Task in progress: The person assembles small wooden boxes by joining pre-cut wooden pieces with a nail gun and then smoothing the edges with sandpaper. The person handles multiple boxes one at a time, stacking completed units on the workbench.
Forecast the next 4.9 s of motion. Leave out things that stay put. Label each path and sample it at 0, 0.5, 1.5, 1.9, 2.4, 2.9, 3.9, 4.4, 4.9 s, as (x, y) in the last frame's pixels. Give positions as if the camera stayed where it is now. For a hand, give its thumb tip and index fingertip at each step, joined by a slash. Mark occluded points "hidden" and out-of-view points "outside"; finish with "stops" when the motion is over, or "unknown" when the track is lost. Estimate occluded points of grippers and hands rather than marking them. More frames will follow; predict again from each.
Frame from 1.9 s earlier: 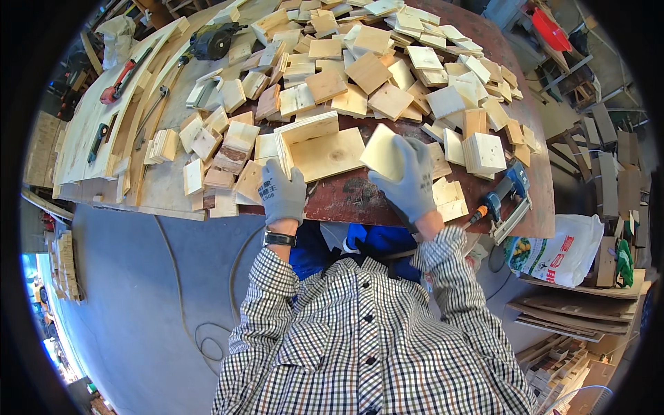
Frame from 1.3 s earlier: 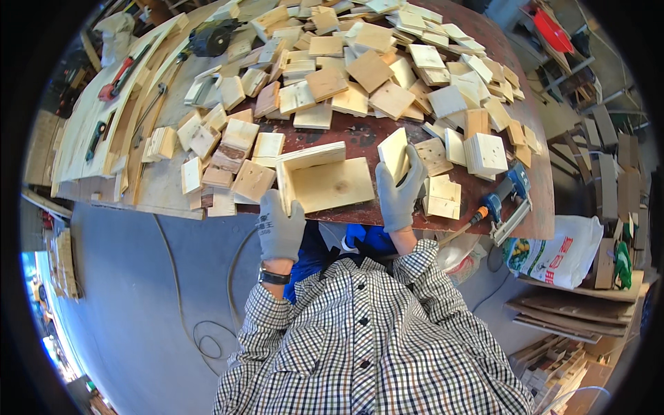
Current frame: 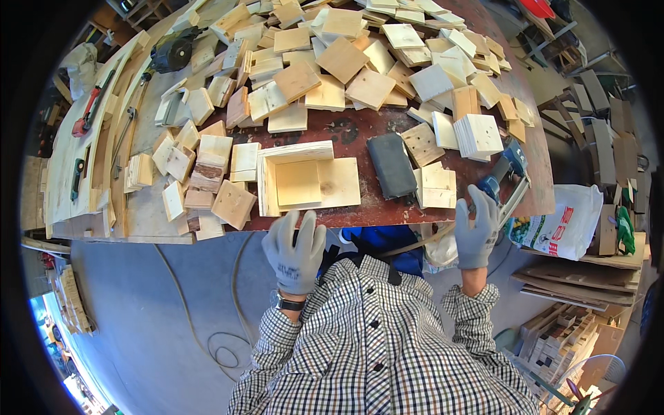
wooden corner jig with base board: (306, 178) (306, 178) (296, 172) (301, 168) (309, 169) (315, 170) (318, 167) (316, 170) (312, 170)
pale square wood piece: (438, 186) (437, 184) (318, 185) (304, 181) (307, 177) (313, 177) (316, 176) (310, 176) (308, 175)
left hand: (315, 225)/(305, 211) (322, 200)/(299, 186) (276, 177)/(260, 158) (273, 175)/(257, 159) (280, 181)/(270, 171) (304, 197)/(284, 168) (302, 196)/(282, 172) (297, 199)/(281, 173) (311, 203)/(278, 184)
right hand: (457, 204)/(468, 187) (427, 201)/(450, 179) (341, 198)/(329, 179) (331, 186)/(328, 160) (321, 202)/(325, 171) (341, 199)/(330, 174) (308, 202)/(332, 179) (326, 206)/(322, 177) (417, 209)/(447, 183)

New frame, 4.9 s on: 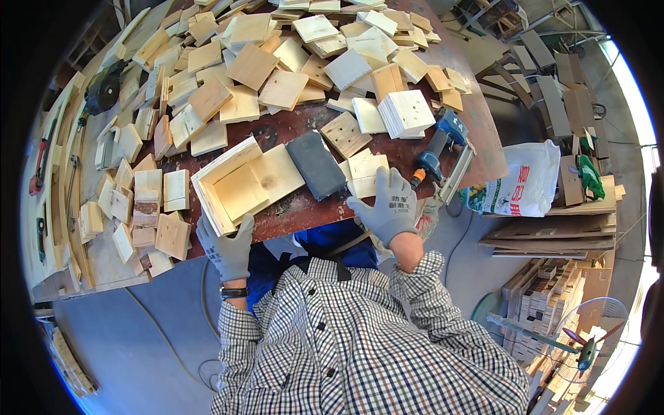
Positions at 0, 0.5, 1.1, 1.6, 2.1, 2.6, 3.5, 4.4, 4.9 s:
wooden corner jig with base board: (243, 184) (240, 181) (245, 181) (245, 182) (242, 182) (247, 178) (245, 181) (238, 179) (224, 191)
pale square wood piece: (368, 173) (268, 195) (241, 188) (237, 188) (237, 188) hidden hidden hidden hidden
pale square wood piece: hidden (363, 173) (363, 173) (363, 173) (363, 172) (243, 189) (239, 187) (235, 185) (237, 193)
left hand: (248, 216)/(213, 204) (250, 213)/(215, 198) (257, 214)/(214, 199) (249, 213)/(216, 204) (245, 214)/(215, 205) (244, 216)/(215, 198) (250, 212)/(218, 199) (242, 212)/(213, 204) (220, 222)/(196, 214)
right hand: (356, 200)/(383, 168) (272, 232)/(287, 182) (254, 206)/(258, 166) (326, 207)/(339, 171) (358, 201)/(381, 172) (241, 222)/(258, 184) (257, 209)/(249, 175) (258, 210)/(257, 171) (304, 204)/(341, 156)

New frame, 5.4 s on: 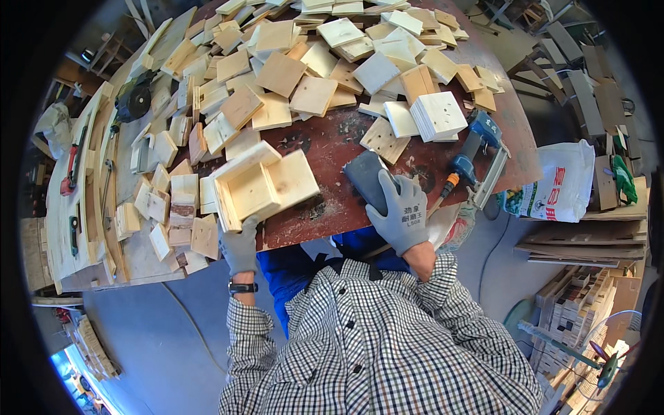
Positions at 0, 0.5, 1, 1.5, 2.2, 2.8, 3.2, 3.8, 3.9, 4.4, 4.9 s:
wooden corner jig with base board: (259, 187) (241, 176) (244, 179) (281, 192) (284, 193) (279, 187) (287, 187) (282, 191) (280, 192) (280, 192) (284, 188)
whitish square wood piece: (443, 113) (443, 113) (443, 113) (443, 113) (395, 113) (310, 190) (278, 193) (273, 195) (271, 196) (270, 197) (271, 192)
dark gray sanding block: (370, 181) (304, 230) (306, 210) (401, 189) stops
left hand: (254, 219)/(240, 216) (227, 213)/(219, 209) (235, 215)/(230, 214) (274, 221)/(252, 213) (282, 222)/(257, 214) (292, 218)/(256, 200) (292, 217)/(259, 201) (287, 217)/(258, 210) stops
right hand: (371, 209)/(383, 173) (329, 242)/(307, 220) (327, 225)/(311, 196) (407, 215)/(409, 184) (404, 129)/(405, 123) (329, 196)/(325, 189) (290, 197)/(305, 187) (302, 216)/(298, 182) (300, 216)/(297, 183) (296, 219)/(296, 181) (280, 217)/(285, 185)

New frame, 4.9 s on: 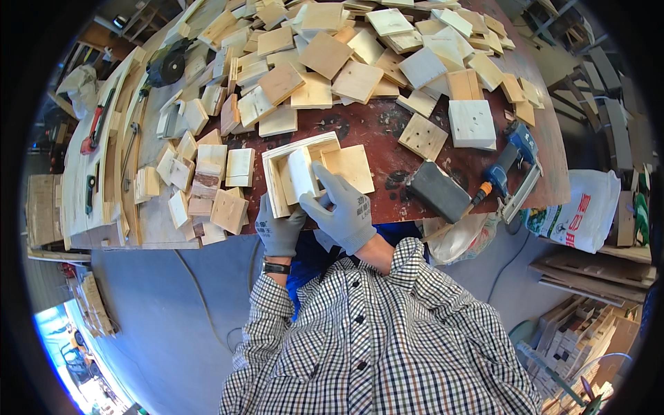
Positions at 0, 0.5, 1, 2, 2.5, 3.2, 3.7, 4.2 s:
whitish square wood piece: (303, 173) (317, 174) (297, 183) (308, 175) (306, 176) stops
right hand: (308, 200)/(317, 169) (332, 207)/(314, 191) (307, 213)/(311, 171) (301, 212)/(302, 190) (326, 199)/(322, 178) (322, 197)/(332, 165) (328, 200)/(330, 162) (327, 195)/(328, 164)

